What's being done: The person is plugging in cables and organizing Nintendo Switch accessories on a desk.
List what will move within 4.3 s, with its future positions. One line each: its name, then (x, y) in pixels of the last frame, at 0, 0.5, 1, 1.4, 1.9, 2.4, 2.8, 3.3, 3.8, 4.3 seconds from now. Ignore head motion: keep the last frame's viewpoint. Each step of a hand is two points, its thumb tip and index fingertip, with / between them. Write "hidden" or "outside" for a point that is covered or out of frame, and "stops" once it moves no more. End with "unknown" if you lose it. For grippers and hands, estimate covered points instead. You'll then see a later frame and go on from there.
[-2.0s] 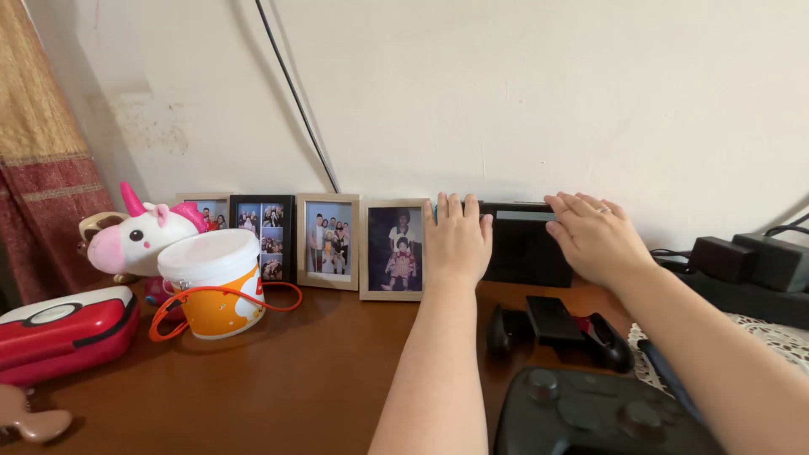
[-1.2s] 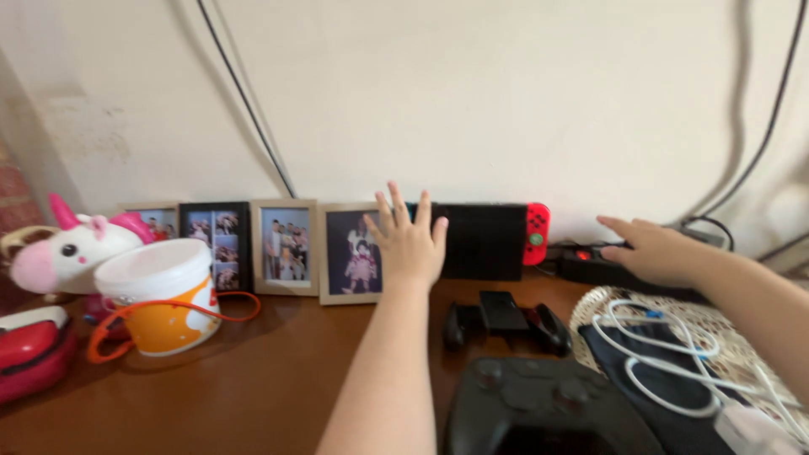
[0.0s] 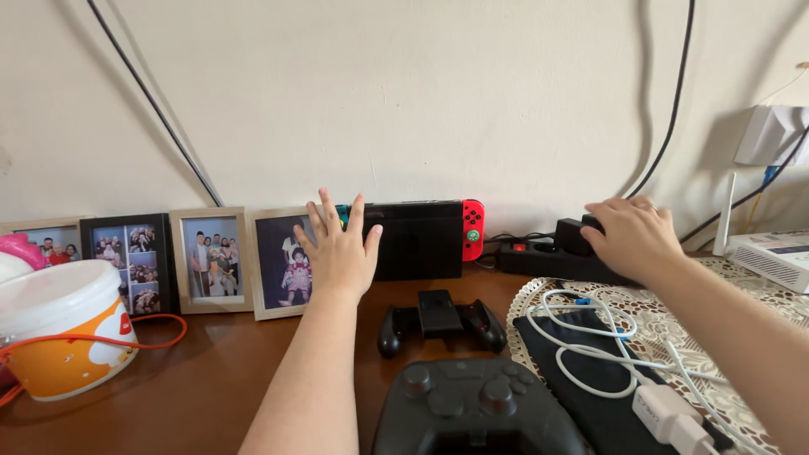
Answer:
right hand: (583, 232)/(588, 206) (566, 236)/(574, 221) (597, 213)/(619, 223) (633, 221)/(624, 238) (636, 266)/(651, 256) (640, 266)/(657, 258) (636, 268)/(653, 261) (634, 264)/(657, 256) (634, 262)/(653, 255) (643, 231)/(657, 243)

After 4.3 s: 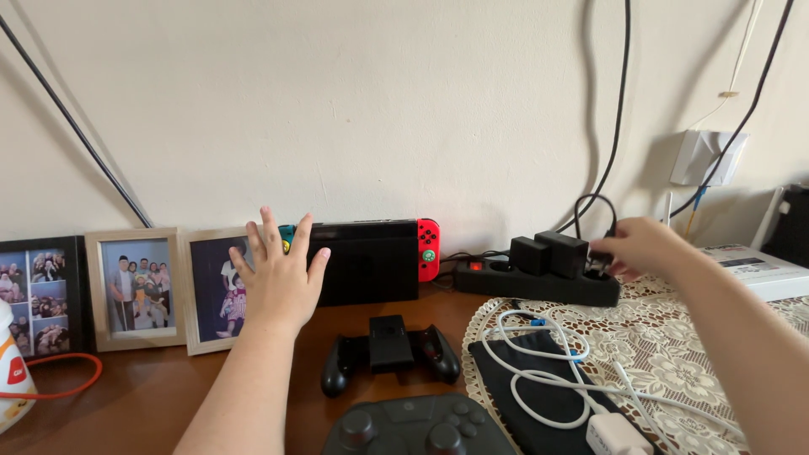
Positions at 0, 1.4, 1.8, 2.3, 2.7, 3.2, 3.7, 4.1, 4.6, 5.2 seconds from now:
white charger with cable: (613, 434) (613, 434) (613, 434) (613, 434) (613, 434) (613, 434) (613, 434) (613, 434) (604, 431) (634, 362)
black power plug with cord: (607, 248) (607, 254) (597, 257) (597, 262) (594, 262) (588, 260) (582, 254) (589, 265) stops
left hand: (325, 251)/(308, 217) (325, 251)/(308, 217) (325, 251)/(307, 216) (326, 250)/(308, 215) (324, 249)/(307, 213) (323, 248)/(275, 205) (320, 244)/(293, 208) stops
right hand: (596, 245)/(609, 255) (596, 262)/(596, 255) (590, 272)/(598, 263) (592, 260)/(610, 269) (587, 263)/(602, 269) (586, 267)/(606, 271) (583, 266)/(613, 272) (592, 257)/(602, 267) (590, 427)/(598, 405) (606, 365)/(596, 355)

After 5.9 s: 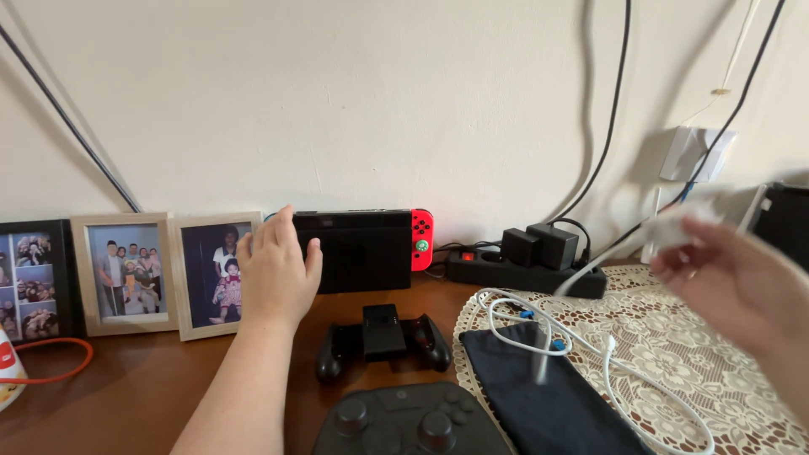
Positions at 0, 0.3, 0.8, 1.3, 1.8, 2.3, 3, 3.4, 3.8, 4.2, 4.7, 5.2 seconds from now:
white charger with cable: (676, 225) (655, 163) (580, 225) (600, 255) (602, 237) (602, 217) (512, 249) (503, 252) (493, 258) stops
right hand: (692, 227)/(673, 225) (644, 139)/(645, 143) (576, 234)/(572, 245) (586, 240)/(579, 251) (602, 234)/(591, 244) (596, 234)/(602, 222) (503, 253)/(509, 244) (496, 256)/(500, 244) (486, 255)/(498, 244) (499, 243)/(501, 235) (499, 244)/(496, 242) (500, 244)/(495, 234)

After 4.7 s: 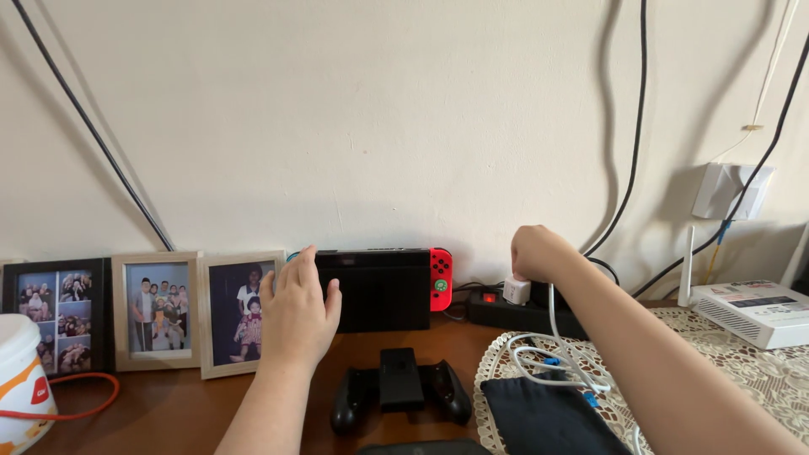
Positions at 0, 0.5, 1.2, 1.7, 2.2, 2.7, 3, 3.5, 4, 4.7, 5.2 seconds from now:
white charger with cable: (516, 289) (516, 288) (522, 288) (525, 294) (528, 294) (529, 296) (530, 297) (533, 298) (532, 300) (530, 297) (523, 294)
left hand: (332, 281)/(309, 247) (334, 281)/(311, 247) (421, 282)/(403, 262) (379, 317)/(368, 304) (364, 319)/(354, 312) (361, 320)/(351, 315) (362, 322)/(352, 316) (362, 321)/(352, 315) (360, 322)/(350, 316) (364, 324)/(354, 318) (357, 325)/(348, 315)
right hand: (523, 274)/(519, 271) (524, 274)/(519, 263) (720, 445)/(678, 416) (691, 323)/(692, 337) (734, 256)/(695, 255) (646, 327)/(642, 333) (655, 318)/(624, 323) (665, 313)/(627, 320) (669, 316)/(647, 309) (643, 392)/(640, 382) (587, 245)/(578, 213)

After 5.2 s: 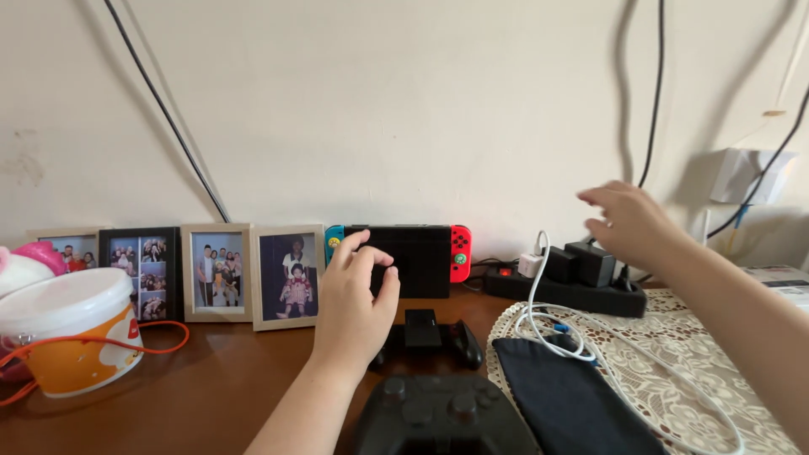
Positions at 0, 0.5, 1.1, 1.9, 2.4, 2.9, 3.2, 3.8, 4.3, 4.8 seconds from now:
white charger with cable: (530, 265) (532, 262) (531, 261) (530, 255) (528, 256) (528, 260) (530, 259) (533, 260) (534, 261) (538, 222)
right hand: (586, 223)/(579, 196) (539, 251)/(545, 247) (524, 260)/(548, 255) (515, 274)/(545, 255) (515, 273)/(543, 254) (515, 274)/(541, 259) (523, 279)/(545, 268) (528, 277)/(544, 268) (526, 267)/(538, 268) (527, 220)/(534, 230)

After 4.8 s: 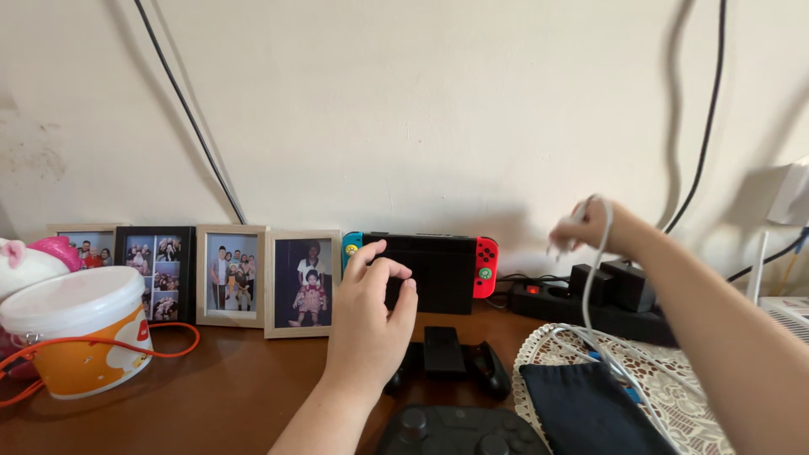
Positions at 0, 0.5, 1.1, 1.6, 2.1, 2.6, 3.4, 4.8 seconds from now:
white charger with cable: (565, 236) (616, 276) (588, 302) (592, 271) (388, 188) (369, 192) (273, 189) (465, 210)
left hand: (410, 282)/(403, 278) (434, 284)/(427, 280) (574, 332)/(579, 352) (563, 280)/(587, 305) (389, 207)/(413, 208) (374, 208)/(410, 213) (297, 205)/(332, 204) (483, 200)/(524, 206)
right hand: (552, 234)/(559, 244) (614, 299)/(594, 282) (592, 338)/(562, 279) (608, 311)/(654, 256) (635, 370)/(674, 382) (696, 338)/(746, 356) unknown

